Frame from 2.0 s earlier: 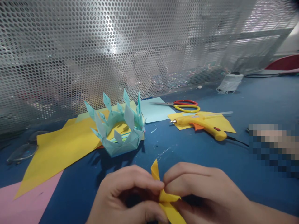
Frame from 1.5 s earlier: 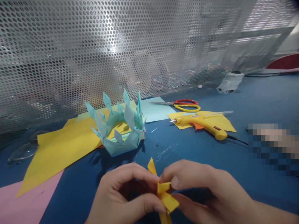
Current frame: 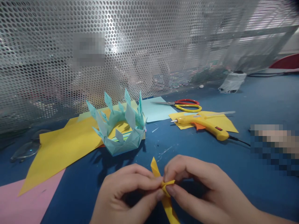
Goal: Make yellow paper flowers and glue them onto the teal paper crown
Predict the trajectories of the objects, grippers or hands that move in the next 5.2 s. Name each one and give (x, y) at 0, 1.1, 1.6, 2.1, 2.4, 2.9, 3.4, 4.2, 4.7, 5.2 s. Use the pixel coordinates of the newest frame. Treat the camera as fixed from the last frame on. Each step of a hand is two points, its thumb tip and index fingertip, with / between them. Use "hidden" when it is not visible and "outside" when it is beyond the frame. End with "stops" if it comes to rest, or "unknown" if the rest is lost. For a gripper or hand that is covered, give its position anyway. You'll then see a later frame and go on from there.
folded yellow paper flower: (165, 188) (162, 192) (167, 189) (157, 184) (155, 180) (154, 174) (155, 171) (159, 168) (162, 169) (163, 174)
left hand: (160, 189)/(169, 190) (160, 184)/(159, 189) (167, 197)/(170, 190) (169, 197)/(166, 171) (164, 189)/(160, 166) (159, 184)/(136, 170) (158, 179)/(151, 173) (160, 187)/(166, 190) (151, 186)/(153, 194) (152, 192)/(153, 204)
right hand: (170, 184)/(168, 190) (162, 173)/(158, 171) (168, 178)/(172, 177) (167, 181)/(174, 184) (166, 185)/(171, 192) (160, 199)/(167, 188) (161, 198)/(170, 183) (163, 185)/(162, 181) (163, 185)/(161, 184) (168, 188)/(161, 192)

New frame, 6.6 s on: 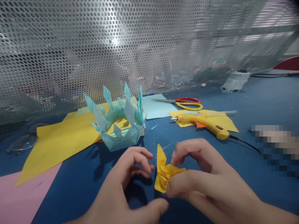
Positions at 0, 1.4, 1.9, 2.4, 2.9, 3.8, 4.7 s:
folded yellow paper flower: (164, 173) (161, 177) (160, 179) (159, 183) (159, 182) (161, 190) (158, 165)
left hand: (160, 195)/(150, 179) (158, 171)/(151, 149) (153, 172)/(149, 154) (156, 176)/(147, 169) (156, 175)/(146, 180) (160, 182)/(162, 182) (151, 159)/(146, 165)
right hand: (181, 175)/(170, 195) (172, 172)/(153, 183) (173, 176)/(154, 183) (171, 178)/(158, 188) (168, 177)/(155, 185) (170, 183)/(162, 192) (161, 184)/(163, 160)

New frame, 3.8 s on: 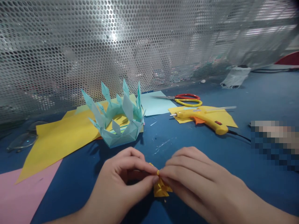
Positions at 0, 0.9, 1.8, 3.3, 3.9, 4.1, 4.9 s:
folded yellow paper flower: (160, 183) (157, 160) (158, 155) (158, 159) (155, 156) (159, 157) (157, 154)
left hand: (158, 176)/(161, 176) (150, 154)/(144, 160) (154, 168)/(151, 168) (159, 179)/(157, 181) (159, 174)/(151, 173) (159, 176)/(155, 167) (161, 170)/(153, 166)
right hand: (168, 177)/(161, 186) (160, 178)/(162, 154) (166, 165)/(166, 168) (167, 173)/(162, 176) (170, 171)/(162, 175) (169, 177)/(160, 179) (175, 174)/(157, 181)

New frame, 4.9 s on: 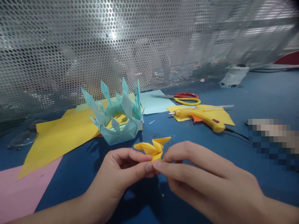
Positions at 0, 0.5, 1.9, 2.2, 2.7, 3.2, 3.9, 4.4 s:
folded yellow paper flower: (155, 150) (153, 150) (159, 161) (159, 161) (159, 156) (159, 158) (160, 160) (162, 163)
left hand: (158, 164)/(151, 161) (157, 164)/(148, 160) (159, 164)/(153, 161) (158, 162)/(148, 161) (161, 174)/(137, 165) (158, 172)/(140, 167) (157, 180)/(141, 165) (162, 174)/(157, 166)
right hand: (172, 168)/(155, 175) (173, 174)/(151, 171) (182, 181)/(164, 187) (188, 175)/(159, 179) (170, 177)/(158, 176) (167, 173)/(154, 169) (167, 176)/(150, 173) (183, 176)/(161, 175)

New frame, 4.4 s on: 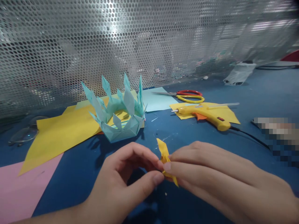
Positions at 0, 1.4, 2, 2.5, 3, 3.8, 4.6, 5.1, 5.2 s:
folded yellow paper flower: (166, 162) (157, 160) (155, 158) (156, 162) (159, 174) (151, 160) (163, 154) (160, 160) (159, 160)
left hand: (166, 173)/(161, 165) (157, 174)/(160, 185) (158, 173)/(166, 177) (158, 177)/(164, 191) (158, 184)/(162, 184) (153, 154)/(140, 153) (156, 162)/(162, 162) (158, 166)/(164, 170) (158, 167)/(164, 171)
right hand: (189, 176)/(165, 174) (174, 172)/(165, 178) (173, 169)/(163, 176) (181, 180)/(162, 192) (191, 182)/(204, 217) (158, 186)/(166, 150) (170, 164)/(160, 163) (171, 167)/(164, 176) (171, 167)/(164, 175)

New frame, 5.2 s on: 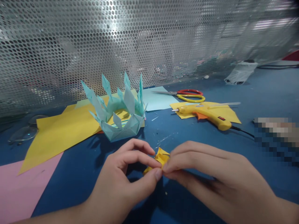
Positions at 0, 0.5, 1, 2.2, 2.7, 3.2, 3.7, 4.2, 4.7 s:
folded yellow paper flower: (160, 159) (158, 165) (155, 167) (155, 165) (154, 167) (154, 170) (154, 175) (155, 173) (155, 177)
left hand: (159, 166)/(165, 170) (163, 177)/(168, 180) (157, 174)/(163, 185) (153, 162)/(158, 169) (153, 166)/(157, 177) (157, 176)/(159, 188) (163, 182)/(163, 179) (157, 180)/(160, 181) (161, 180)/(165, 171)
right hand: (172, 167)/(164, 175) (172, 165)/(168, 178) (165, 168)/(161, 173) (161, 165)/(156, 169) (157, 180)/(163, 179) (166, 177)/(171, 187) (167, 172)/(166, 172) (173, 171)/(171, 179) (182, 166)/(173, 180)

